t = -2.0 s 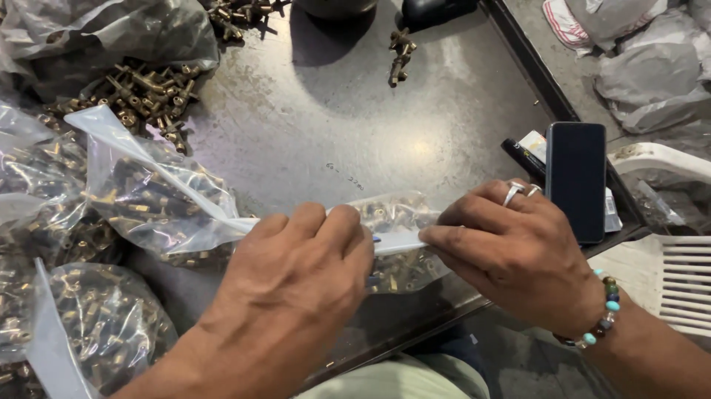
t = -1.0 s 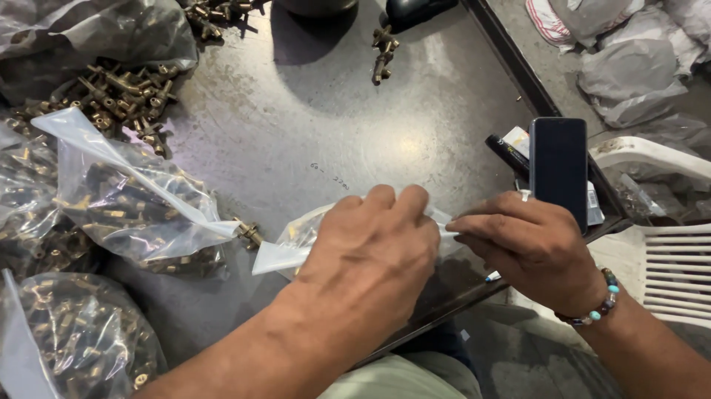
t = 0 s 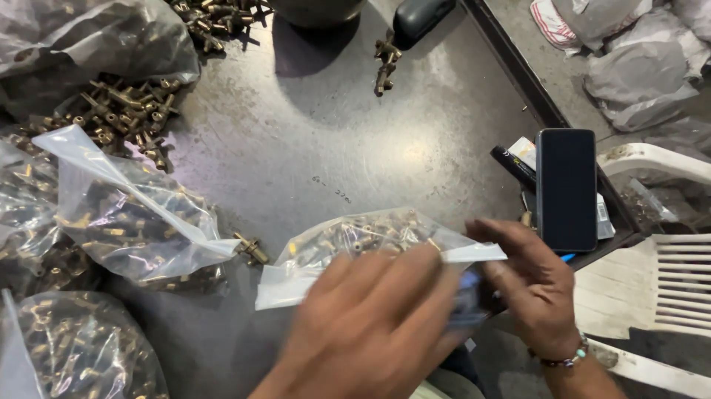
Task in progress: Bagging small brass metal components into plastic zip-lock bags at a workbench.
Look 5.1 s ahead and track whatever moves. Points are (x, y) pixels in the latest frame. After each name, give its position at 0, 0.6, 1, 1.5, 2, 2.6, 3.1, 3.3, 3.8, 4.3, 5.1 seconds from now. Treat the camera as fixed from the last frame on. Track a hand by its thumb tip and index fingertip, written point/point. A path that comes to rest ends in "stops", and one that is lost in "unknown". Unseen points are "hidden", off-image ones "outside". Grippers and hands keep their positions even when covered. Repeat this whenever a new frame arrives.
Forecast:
clear bag of brass parts: (367, 255) (380, 258) (362, 239) (351, 217) (378, 231) (399, 237) (367, 231) (313, 222) (313, 222) (313, 222) hidden
blue stapler: (464, 299) (269, 355) (269, 355) (269, 355) (269, 355) (269, 355) (269, 355) (269, 355) hidden hidden hidden
left hand: (440, 332)/(438, 280) (339, 300)/(301, 230) (317, 255)/(261, 215) (325, 208)/(278, 158) (344, 235)/(273, 199) (350, 287)/(291, 224) outside outside outside outside outside
right hand: (489, 263)/(485, 224) (404, 303)/(410, 193) (416, 219)/(468, 157) (367, 195)/(378, 141) (417, 235)/(465, 185) (440, 235)/(448, 214) (403, 204)/(392, 160) (212, 374)/(174, 303) outside outside outside

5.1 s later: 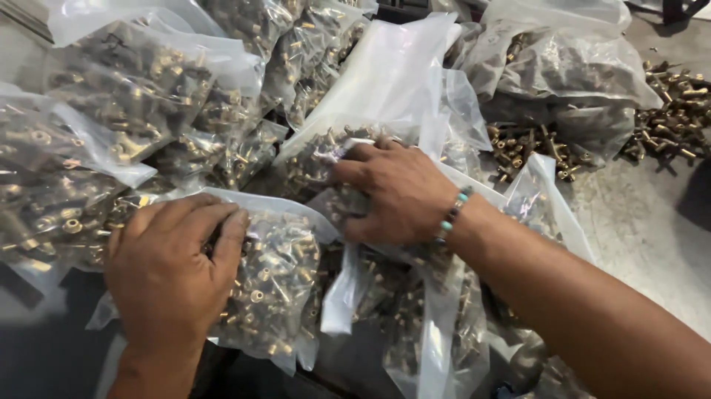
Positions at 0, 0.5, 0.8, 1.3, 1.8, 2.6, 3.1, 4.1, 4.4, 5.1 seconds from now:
bag of brass parts marked 55: (233, 277) (271, 237) stops
clear bag of brass parts: (394, 216) (470, 282) (476, 263) (473, 250) (481, 245) (473, 250) (453, 238) stops
clear bag of brass parts: (317, 161) (317, 161) (383, 168) (362, 186) (362, 186) (360, 189) (343, 170) (322, 173) (319, 183) (334, 180)
stack of empty plastic bags: (389, 75) (389, 75) (389, 75) (393, 87) (401, 52) (393, 51) stops
left hand: (236, 218)/(221, 211) (339, 189)/(347, 110) (368, 202)/(366, 136) (387, 137)/(348, 89) (356, 95)/(363, 80) (320, 207)/(299, 157) (327, 168)/(303, 176) (305, 148)/(311, 117) (291, 141)/(298, 138) (308, 146)/(303, 141)
right hand: (347, 232)/(330, 176) (423, 278)/(403, 228) (416, 267)/(416, 230) (414, 249)/(416, 233) (408, 259)/(414, 239) (408, 228)/(414, 196) (367, 196)/(405, 171) (374, 171)/(369, 150) (377, 156)/(376, 151) (377, 158)/(382, 153)

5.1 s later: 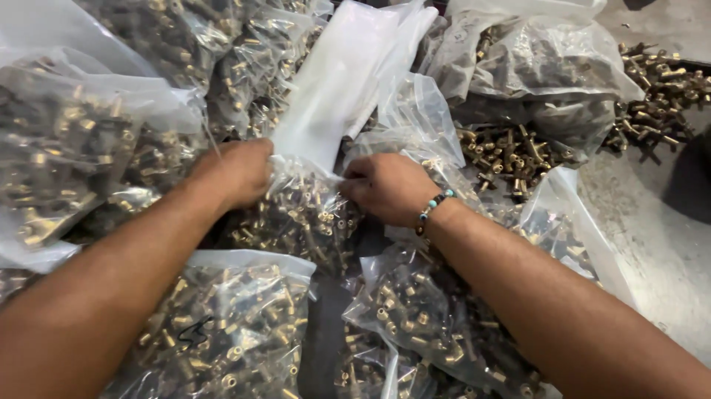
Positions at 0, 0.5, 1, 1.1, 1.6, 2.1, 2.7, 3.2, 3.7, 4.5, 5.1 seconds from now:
clear bag of brass parts: (298, 211) (294, 213) (314, 202) (314, 199) (316, 199) (320, 190) (315, 195) (330, 173) (325, 170) (325, 200) (300, 205)
left hand: (267, 170)/(260, 164) (270, 164)/(269, 153) (268, 154)/(268, 150) (270, 153)/(266, 151) (260, 149)/(252, 152) (272, 168)/(268, 150) (257, 150)/(252, 147) (258, 131)/(254, 130) (268, 144)/(265, 116) (332, 211)/(332, 145) (271, 218)/(282, 156)
right hand: (345, 184)/(351, 175) (349, 176)/(352, 169) (351, 163)/(351, 169) (362, 161)/(359, 161) (373, 147)/(367, 155) (366, 163)/(370, 139) (364, 151)/(360, 151) (376, 134)/(372, 131) (370, 163)/(361, 151) (351, 180)/(362, 175) (326, 211)/(318, 150)

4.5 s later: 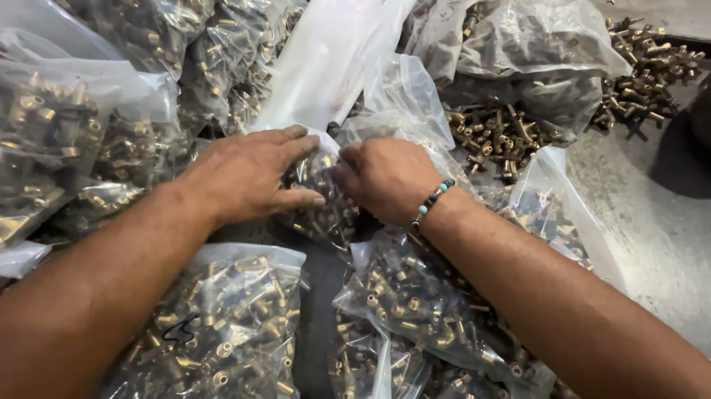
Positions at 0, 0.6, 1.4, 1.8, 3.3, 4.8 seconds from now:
clear bag of brass parts: (431, 305) (431, 305) (480, 295) (488, 297) (261, 180) (261, 180)
clear bag of brass parts: (311, 191) (286, 197) (299, 203) (299, 203) hidden hidden
clear bag of brass parts: (375, 358) (375, 358) (375, 358) (375, 358) (364, 324) (395, 332)
left hand: (320, 202)/(317, 134) (258, 212)/(266, 147) (438, 305)/(404, 237) (465, 293)/(416, 205) outside/(324, 370) (359, 338)/(356, 298)
right hand: (338, 170)/(350, 164) (313, 202)/(303, 139) (543, 331)/(563, 262) (520, 331)/(562, 241) (408, 307)/(350, 222) (496, 340)/(436, 300)

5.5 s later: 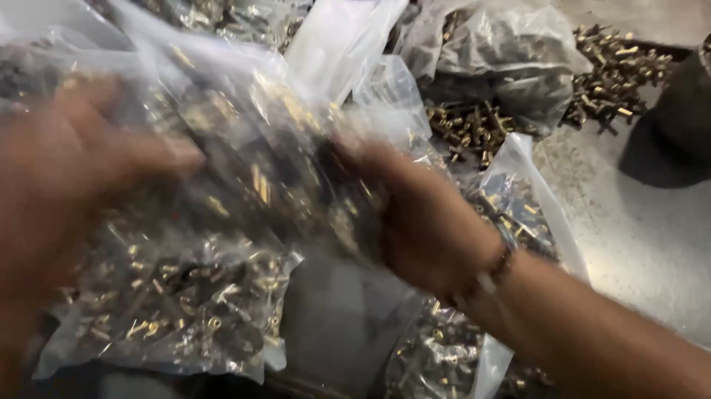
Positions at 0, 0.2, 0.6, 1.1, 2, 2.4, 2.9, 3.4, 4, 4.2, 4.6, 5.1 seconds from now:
clear bag of brass parts: (517, 216) (517, 216) (517, 216) (517, 216) (513, 204) (552, 197) (578, 206) (206, 249) (57, 262) (83, 262) (146, 250) (146, 250)
clear bag of brass parts: (450, 349) (450, 349) (450, 349) (450, 349) (450, 349) (450, 349) (450, 349) (450, 349) (450, 349) (450, 349) (401, 327) (387, 308)
clear bag of brass parts: (250, 150) (205, 129) (239, 140) (242, 134) (213, 124) stops
left hand: (187, 153)/(178, 128) (166, 96)/(120, 45) (228, 131)/(222, 94) (220, 96)/(219, 81) (484, 251)/(451, 209) (565, 195)/(532, 174) (599, 220)/(545, 145) (147, 201)/(111, 130) (59, 255)/(44, 205) (37, 202)/(46, 172) (190, 359)/(207, 305) (377, 361)/(349, 292)
right hand: (359, 153)/(324, 161) (261, 112)/(291, 116) (294, 151)/(304, 154) (315, 128)/(310, 128) (495, 223)/(526, 163) (568, 204)/(541, 169) (653, 200)/(562, 134) (331, 310)/(311, 187) (121, 216)/(164, 156) (306, 221)/(295, 173) (450, 329)/(415, 244) (437, 302)/(414, 233)

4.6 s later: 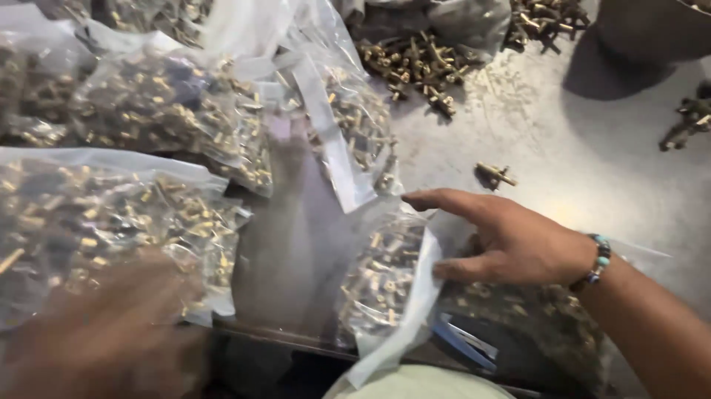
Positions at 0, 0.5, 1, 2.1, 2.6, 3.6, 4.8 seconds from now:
clear bag of brass parts: (539, 321) (539, 321) (539, 321) (539, 321) (539, 321) (551, 289) outside
clear bag of brass parts: (394, 283) (379, 267) (325, 243) (143, 51) (135, 71) hidden hidden
left hand: (183, 337)/(190, 284) (373, 318)/(340, 256) (280, 259)/(271, 246) outside (68, 53)/(41, 9) (502, 294)/(464, 240) unknown
right hand: (437, 277)/(397, 199) (423, 253)/(395, 188) (364, 238)/(394, 214) (236, 44)/(290, 44) (237, 78)/(260, 101) (634, 336)/(647, 309) (90, 126)/(69, 81)

